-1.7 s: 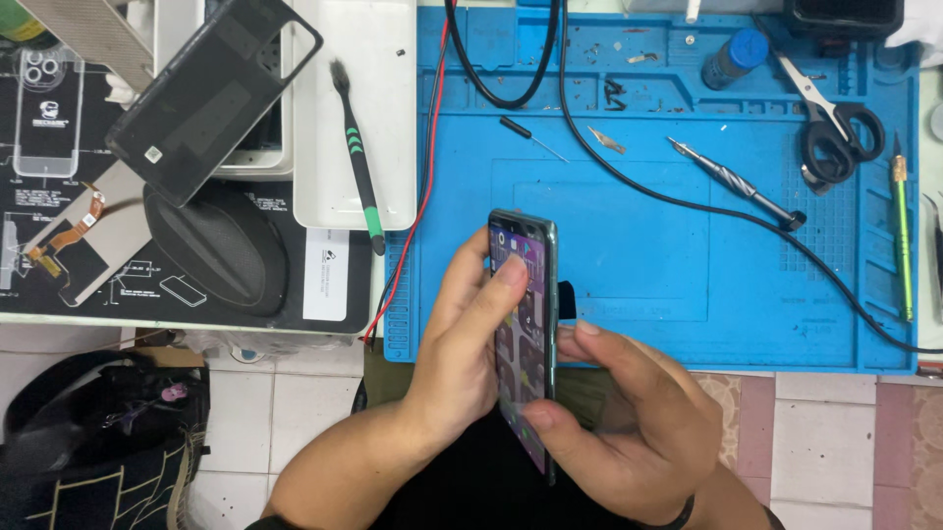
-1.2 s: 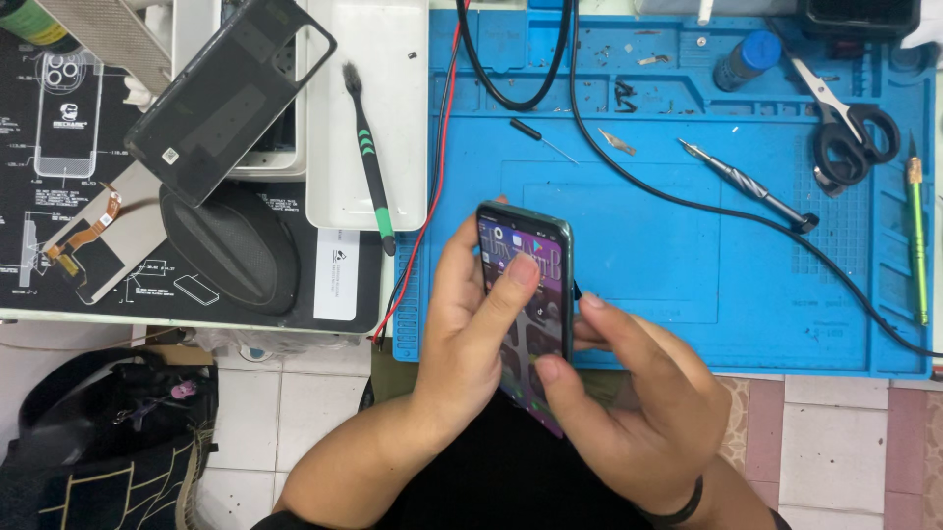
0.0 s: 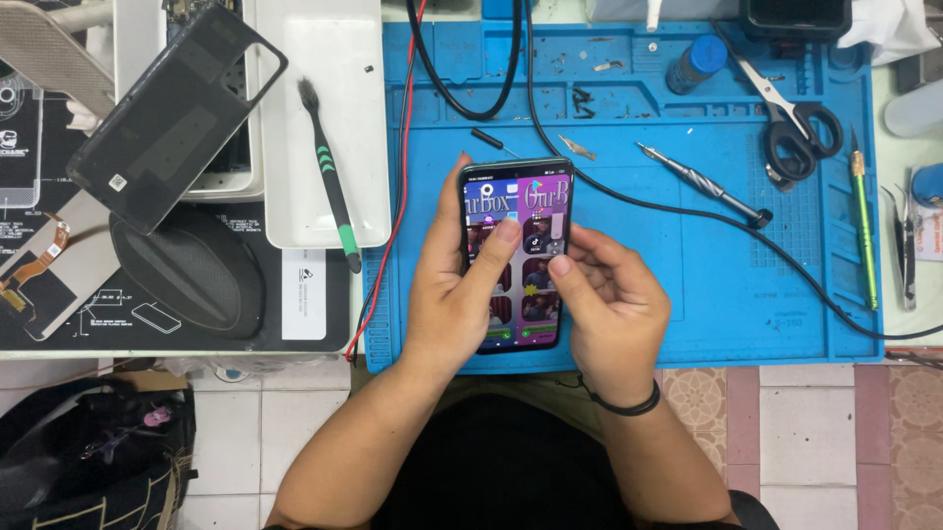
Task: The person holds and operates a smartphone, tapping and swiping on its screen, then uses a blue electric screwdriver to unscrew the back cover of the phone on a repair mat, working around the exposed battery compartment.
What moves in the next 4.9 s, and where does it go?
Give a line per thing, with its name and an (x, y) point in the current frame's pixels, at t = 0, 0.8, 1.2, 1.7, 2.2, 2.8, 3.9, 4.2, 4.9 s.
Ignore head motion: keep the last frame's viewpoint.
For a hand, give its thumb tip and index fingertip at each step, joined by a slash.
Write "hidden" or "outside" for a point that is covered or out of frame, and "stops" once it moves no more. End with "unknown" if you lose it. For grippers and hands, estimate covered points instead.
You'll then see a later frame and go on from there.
smartphone with back cover removed: (516, 256) (517, 263) (502, 253) (551, 259) (567, 260) (582, 266) (562, 252) (570, 256) (592, 262)
blue electric screwdriver: (931, 184) (931, 184) (931, 184) (931, 184) (931, 184) (931, 184) outside (880, 268) (618, 504)
left hand: (509, 227)/(472, 156) (510, 232)/(476, 160) (489, 222)/(462, 154) (520, 285)/(476, 177) (457, 262)/(454, 185) (527, 342)/(484, 220) (503, 324)/(467, 216) (516, 326)/(478, 217) (520, 378)/(535, 272)
right hand: (558, 264)/(576, 228) (557, 270)/(584, 222) (547, 281)/(575, 224) (587, 299)/(612, 271) (616, 290)/(616, 271) (607, 307)/(598, 278) outside unknown

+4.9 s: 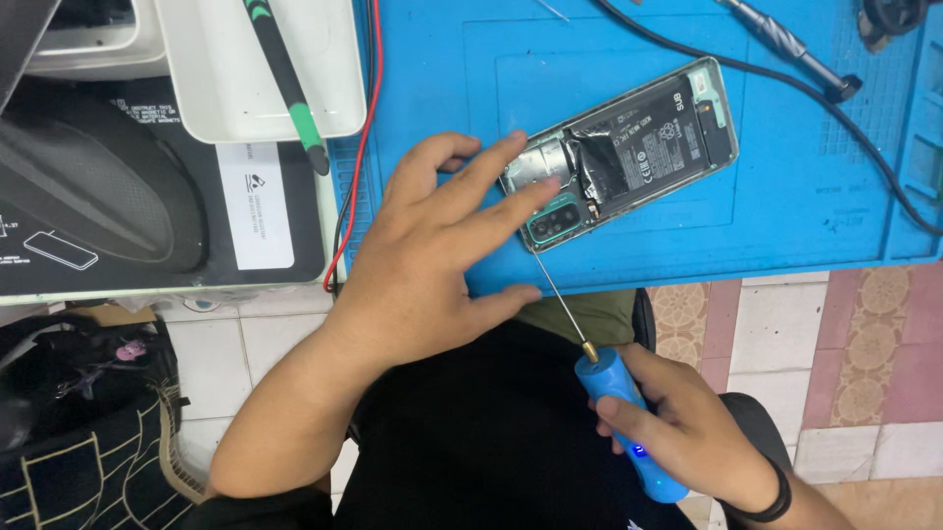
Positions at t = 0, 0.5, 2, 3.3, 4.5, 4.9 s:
smartphone with back cover removed: (619, 155) (631, 153) (633, 169) (640, 177) (633, 174) (633, 173)
blue electric screwdriver: (626, 412) (626, 407) (620, 407) (590, 394) (580, 392) (582, 386)
left hand: (527, 295)/(550, 170) (552, 299)/(546, 182) (552, 310)/(548, 188) (536, 273)/(508, 106) (528, 268)/(510, 110) (532, 266)/(505, 107)
right hand: (603, 401)/(594, 384) (604, 397)/(605, 391) (602, 406)/(601, 390) (570, 381)/(581, 375) (559, 374)/(563, 367) (559, 366)/(556, 350)

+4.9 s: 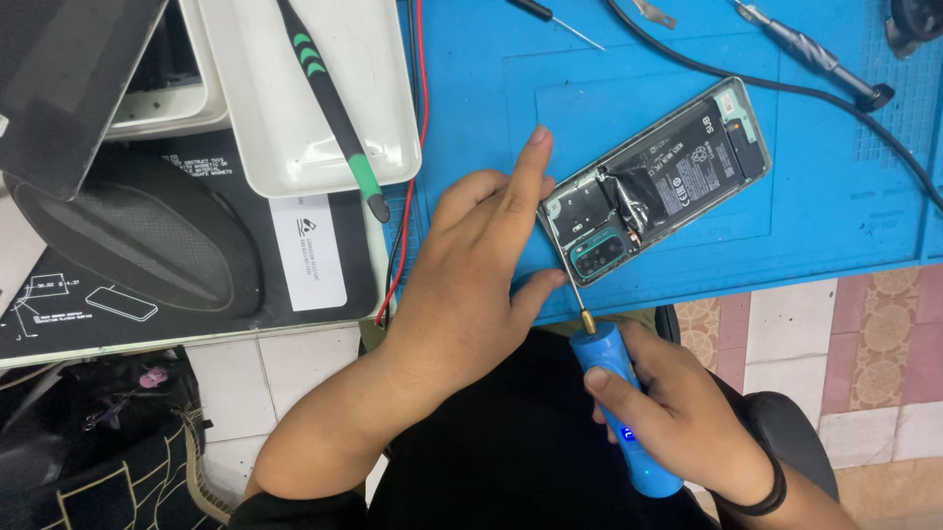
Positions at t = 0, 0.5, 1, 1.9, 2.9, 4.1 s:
smartphone with back cover removed: (654, 181) (652, 179) (653, 180) (655, 184) (624, 177) (624, 177)
blue electric screwdriver: (622, 397) (624, 404) (626, 416) (694, 384) (642, 385) (740, 375)
left hand: (565, 282)/(538, 132) (562, 282)/(537, 133) (560, 281)/(539, 135) (566, 292)/(573, 155) (558, 430)/(538, 427) (413, 381)/(406, 368)
right hand: (592, 376)/(586, 359) (595, 381)/(595, 370) (599, 399)/(605, 385) (693, 374)/(661, 343) (626, 403)/(622, 394) (782, 316)/(701, 327)

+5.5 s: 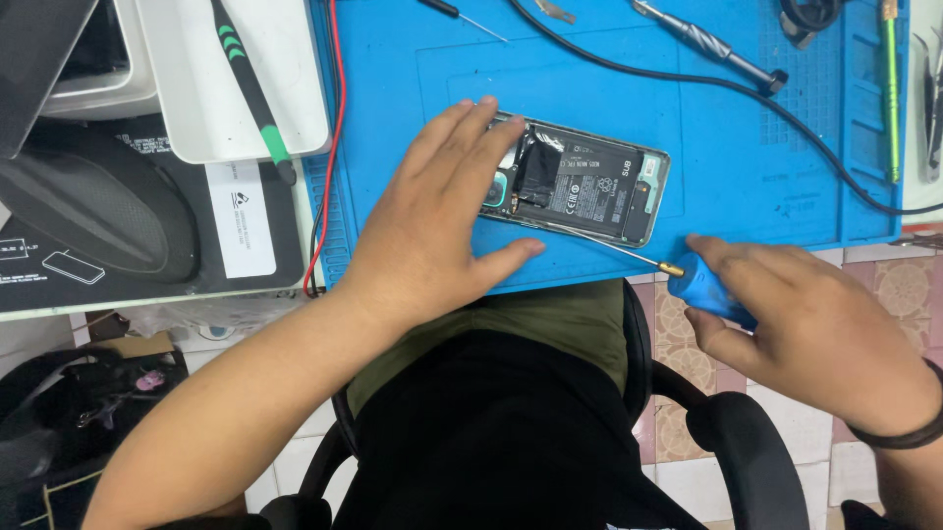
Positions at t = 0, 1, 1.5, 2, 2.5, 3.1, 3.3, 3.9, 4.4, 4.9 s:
blue electric screwdriver: (722, 293) (692, 294) (686, 296) (680, 291) (673, 289) (671, 288) (668, 288) (661, 285) (658, 286) (651, 286)
left hand: (533, 247)/(516, 117) (562, 253)/(517, 124) stops
right hand: (694, 319)/(692, 243) (671, 321)/(671, 248) (662, 318)/(670, 250) (657, 314)/(663, 238) (645, 313)/(654, 235) (646, 310)/(649, 237) (642, 311)/(647, 237) (638, 315)/(639, 234) (638, 317)/(636, 238) (630, 315)/(627, 237)

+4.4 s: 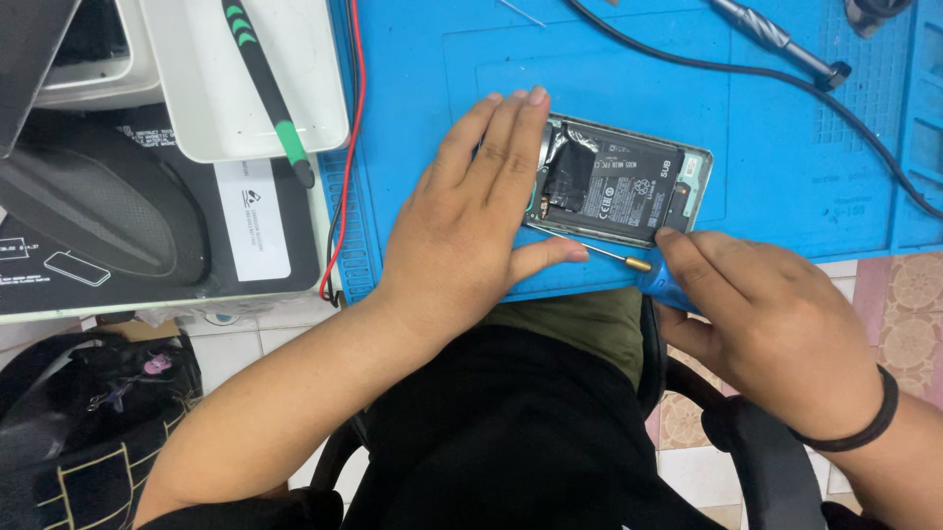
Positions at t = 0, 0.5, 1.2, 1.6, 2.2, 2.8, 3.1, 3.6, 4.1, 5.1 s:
blue electric screwdriver: (685, 287) (678, 288) (675, 287) (674, 288) (669, 286) (672, 287) (672, 286) (669, 286) (653, 286) (638, 281)
left hand: (584, 264)/(534, 98) (581, 268)/(527, 92) (571, 271)/(504, 63) (577, 265)/(516, 65) (574, 264)/(517, 71) (576, 263)/(516, 69) (577, 264)/(518, 70) (576, 265)/(518, 73) (564, 272)/(502, 58) (550, 250)/(507, 54)
right hand: (661, 318)/(665, 237) (653, 316)/(655, 236) (648, 315)/(655, 236) (647, 315)/(653, 235) (642, 314)/(650, 235) (646, 318)/(652, 237) (650, 318)/(653, 237) (645, 315)/(649, 235) (630, 318)/(635, 230) (617, 311)/(618, 229)

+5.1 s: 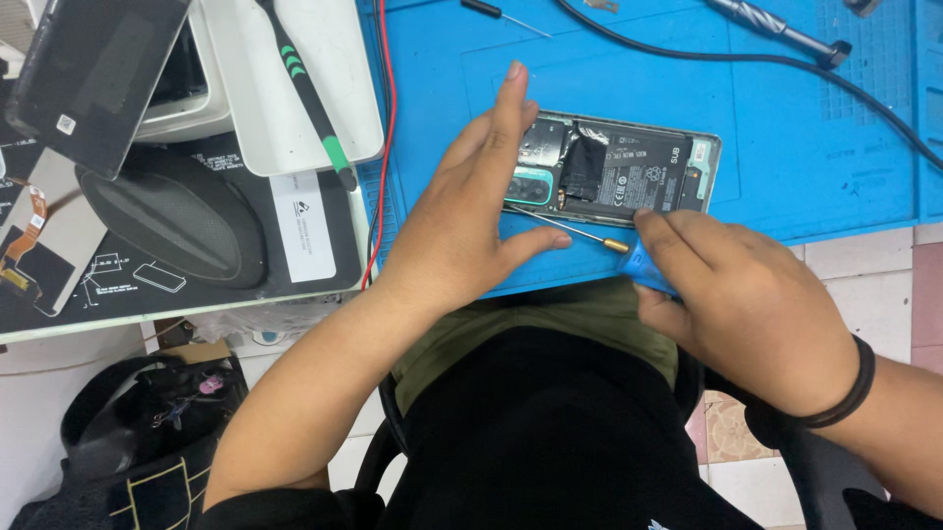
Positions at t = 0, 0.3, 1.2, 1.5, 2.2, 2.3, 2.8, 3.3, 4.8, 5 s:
blue electric screwdriver: (663, 271) (702, 280) (698, 385) (679, 375) (740, 313) (741, 284) (716, 249) (711, 257) (692, 259) (692, 260)
left hand: (574, 246)/(521, 65) (554, 270)/(550, 174) (419, 376)/(423, 372) (345, 296)/(329, 295) (498, 429)/(495, 395) (541, 381)/(532, 315) (562, 229)/(462, 129) (566, 227)/(475, 132) stops
right hand: (644, 302)/(639, 221) (682, 321)/(663, 235) (661, 402)/(662, 384) (649, 390)/(649, 376) (727, 351)/(709, 243) (724, 317)/(715, 213) (701, 275)/(690, 196) (699, 289)/(689, 203) (675, 300)/(667, 209) (675, 303)/(669, 209)

